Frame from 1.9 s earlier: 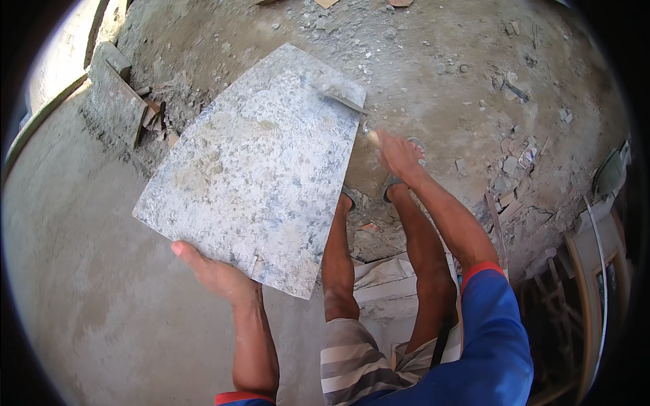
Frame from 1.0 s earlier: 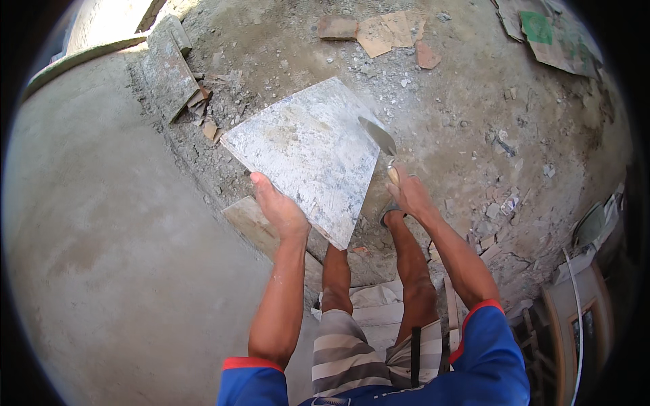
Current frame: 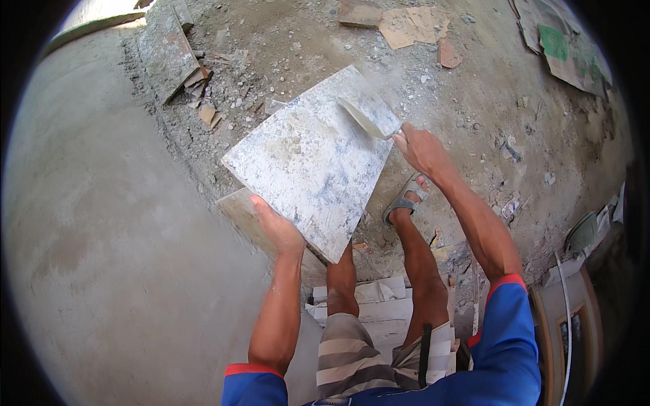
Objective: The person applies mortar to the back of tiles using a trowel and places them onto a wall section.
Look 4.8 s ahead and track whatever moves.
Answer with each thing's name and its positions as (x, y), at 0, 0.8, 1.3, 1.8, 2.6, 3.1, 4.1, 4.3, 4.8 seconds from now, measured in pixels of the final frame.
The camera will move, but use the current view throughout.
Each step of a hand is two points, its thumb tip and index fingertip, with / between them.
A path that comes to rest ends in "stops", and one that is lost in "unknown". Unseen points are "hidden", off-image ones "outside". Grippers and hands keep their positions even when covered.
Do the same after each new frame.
trowel with wooden handle: (375, 125) (331, 93) (350, 88) (352, 84) (343, 116) (295, 250) (234, 127) (218, 125) (223, 122)
blue-mottled white tile: (316, 160) (298, 163) (290, 149) (294, 148) (260, 172) (201, 247) (195, 170) (200, 173) (193, 175)
left hand: (251, 197)/(266, 173) (257, 192)/(256, 180) (254, 178)/(245, 170) (257, 181)/(250, 171) (239, 200)/(231, 193) (203, 295)/(210, 280) (205, 224)/(210, 212) (211, 225)/(216, 213) (206, 217)/(212, 215)
right hand: (397, 139)/(407, 137) (357, 109)/(371, 108) (372, 94)/(385, 94) (375, 87)/(386, 87) (367, 125)/(379, 127) (327, 251)/(332, 246) (252, 131)/(257, 127) (242, 128)/(246, 123) (244, 123)/(245, 117)

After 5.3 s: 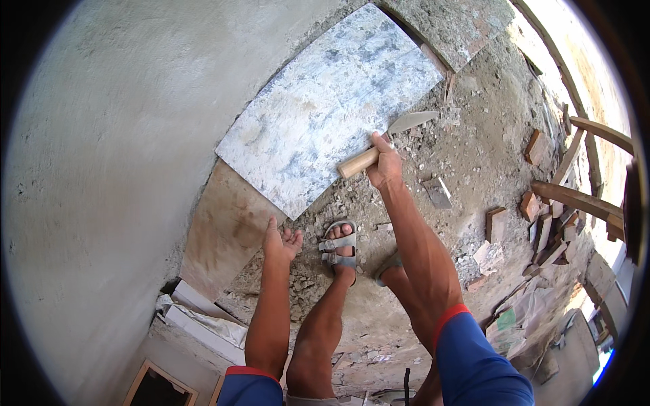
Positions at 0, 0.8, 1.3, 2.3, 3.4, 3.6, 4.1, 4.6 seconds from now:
trowel with wooden handle: (391, 134) (427, 173) (352, 158) (406, 189) stops
blue-mottled white tile: (325, 110) (397, 108) (324, 104) (322, 99) (341, 107) (337, 105) (326, 93) (332, 93)
dusty brown brick piece: (496, 224) (496, 224) (496, 224) (496, 224) (380, 149) (369, 151) (363, 138) (363, 138)
left hand: (273, 217)/(281, 227) (253, 228)/(266, 220) (268, 213)/(281, 221) (282, 191)/(294, 188) (290, 190)/(302, 186) (287, 187)/(298, 183) (297, 186)/(306, 184) (302, 187)/(310, 185)
right hand: (376, 133)/(375, 132) (418, 164)/(420, 156) (350, 138)/(352, 137) (426, 208)/(434, 195) (378, 153)/(404, 141) (368, 152)/(377, 146) (493, 175)/(503, 173) (521, 195)/(527, 200)

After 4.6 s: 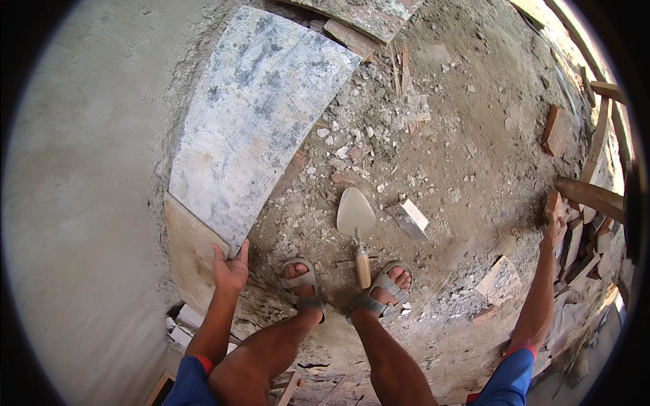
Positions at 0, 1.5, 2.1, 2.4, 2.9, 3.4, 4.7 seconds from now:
trowel with wooden handle: (357, 229) (346, 236) (470, 364) (493, 367) (476, 295) (512, 315) (560, 369)
white tile with mortar-crusted brown back: (368, 12) (368, 12) (368, 12) (368, 12) (351, 6) outside (499, 236)
orange brick piece: (554, 205) (297, 173) stops
left hand: (212, 244)/(229, 238) (223, 300)/(235, 290) (186, 388)/(204, 355) outside/(269, 1) outside outside unknown
right hand: (543, 211)/(553, 214) (336, 276)/(354, 268) outside/(457, 402) outside/(477, 405) (454, 338)/(458, 335) (490, 356)/(492, 353) outside/(541, 405)

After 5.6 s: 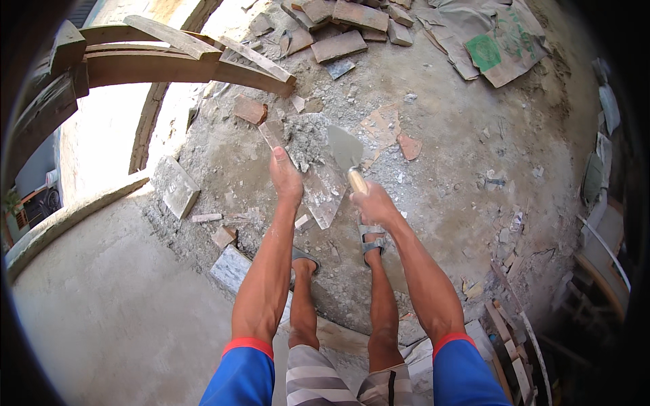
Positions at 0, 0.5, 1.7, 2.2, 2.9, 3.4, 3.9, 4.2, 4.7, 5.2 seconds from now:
trowel with wooden handle: (349, 160) (441, 136) (365, 199) (373, 174) (330, 169) (337, 152) (327, 132) (381, 118) (329, 139) (391, 167)
white tile with mortar-crusted brown back: (310, 167) (322, 146) (315, 157) (306, 160) (303, 174) (291, 179) (284, 182) (283, 183) (278, 177) (263, 181)
left hand: (284, 137)/(298, 135) (291, 123)/(302, 114) (282, 138)/(295, 130) (271, 155)/(272, 148) (282, 191)/(272, 182) (266, 194)/(259, 187) (262, 195)/(253, 188) (262, 194)/(253, 187) (268, 190)/(266, 186) (273, 218)/(283, 202)
right hand: (366, 183)/(374, 177) (395, 194)/(408, 186) (357, 249)/(367, 234) (366, 213)/(377, 202) (345, 189)/(350, 178) (345, 176)/(350, 171) (336, 162)/(343, 159) (349, 151)/(360, 141) (340, 165)/(348, 155) (381, 204)/(388, 200)

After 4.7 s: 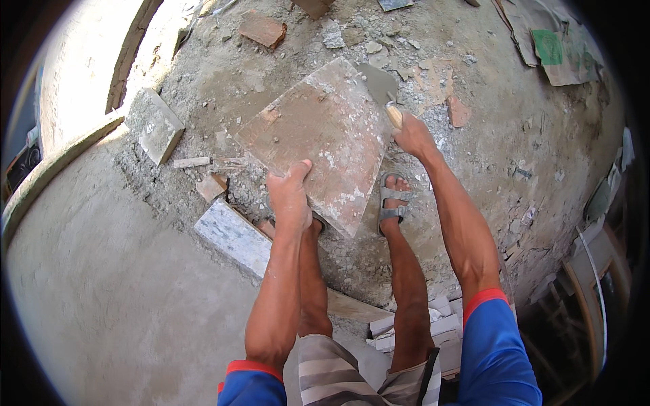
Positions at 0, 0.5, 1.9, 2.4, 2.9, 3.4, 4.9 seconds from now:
trowel with wooden handle: (384, 94) (486, 164) (395, 125) (338, 145) (344, 98) (313, 111) (327, 199)
white tile with mortar-crusted brown back: (318, 140) (313, 152) (319, 143) (300, 147) (299, 150) (290, 155) (288, 145)
left hand: (307, 163)/(299, 153) (325, 219)/(347, 195) (277, 203)/(286, 188) (277, 202)/(278, 192) (284, 199)/(286, 197) (292, 198)/(287, 196) (266, 198)/(282, 190)
right hand: (395, 133)/(405, 122) (464, 209)/(470, 203) (394, 173)/(399, 152) (373, 180)/(378, 174) (352, 113)/(365, 112) (341, 124)/(350, 115) (365, 204)/(367, 190)

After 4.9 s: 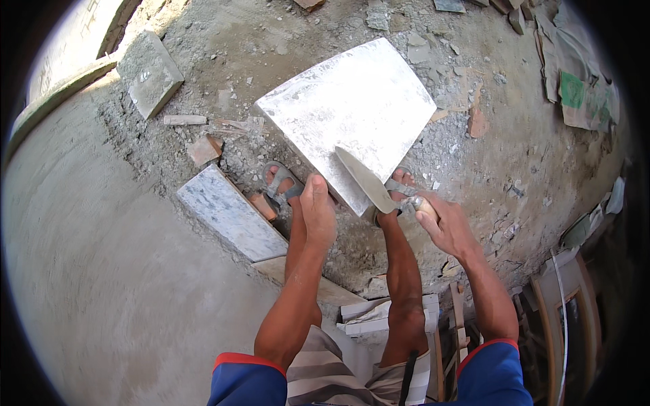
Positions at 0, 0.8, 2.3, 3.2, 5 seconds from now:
trowel with wooden handle: (381, 191) (434, 176) (362, 189) (398, 225) (235, 213)
white tile with mortar-crusted brown back: (348, 120) (309, 109) (316, 187) (308, 197) (143, 155)
left hand: (313, 177)/(325, 169) (300, 137)/(274, 119) (321, 283)/(303, 253) (319, 272)/(297, 240) (162, 202)/(169, 201)
right hand: (426, 206)/(425, 190) (457, 219)/(459, 214) (382, 230)/(393, 212) (390, 268)/(395, 249) (241, 242)/(248, 240)

